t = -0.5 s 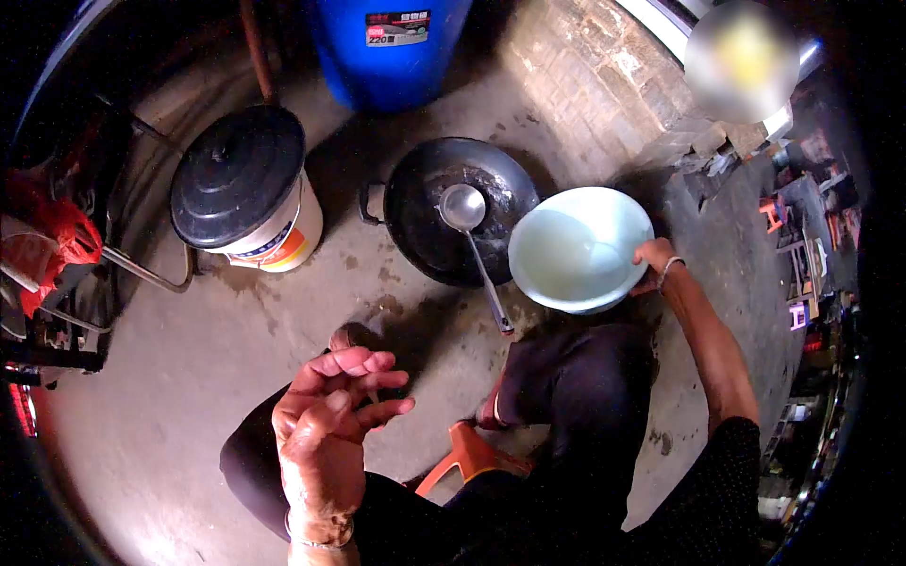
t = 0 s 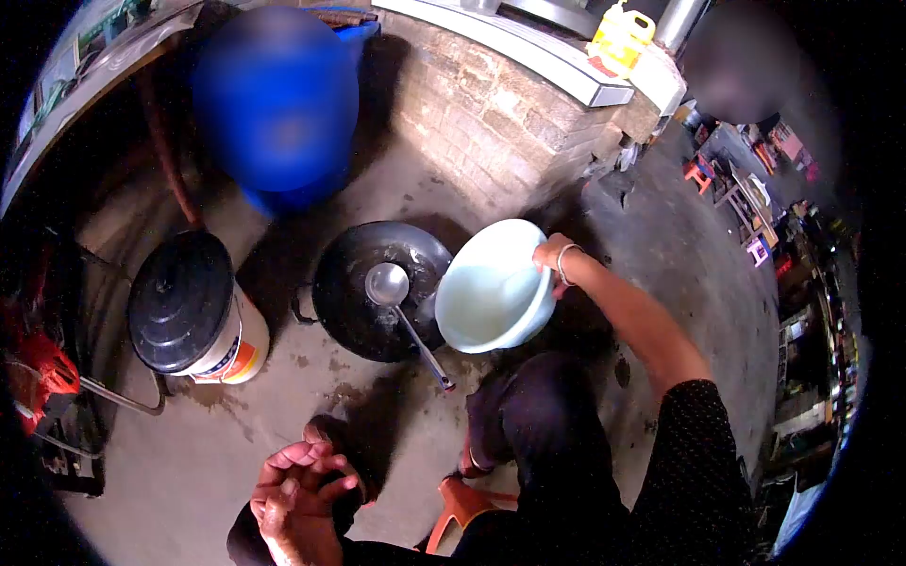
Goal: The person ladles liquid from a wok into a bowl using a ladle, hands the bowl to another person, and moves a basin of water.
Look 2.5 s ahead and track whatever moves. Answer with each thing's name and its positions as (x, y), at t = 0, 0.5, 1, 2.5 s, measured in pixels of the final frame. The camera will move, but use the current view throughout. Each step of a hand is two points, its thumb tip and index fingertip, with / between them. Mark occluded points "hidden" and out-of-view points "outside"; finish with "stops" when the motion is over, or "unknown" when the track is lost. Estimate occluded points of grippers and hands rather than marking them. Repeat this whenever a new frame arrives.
light blue plastic basin: (494, 286) (480, 265) (474, 248) (544, 324)
left hand: (277, 482)/(303, 451) (283, 478)/(300, 446) (274, 474)/(299, 442) (386, 396)/(388, 385)
right hand: (534, 266)/(539, 266) (526, 245)/(530, 245) (521, 251)/(525, 252) (552, 362)/(559, 361)

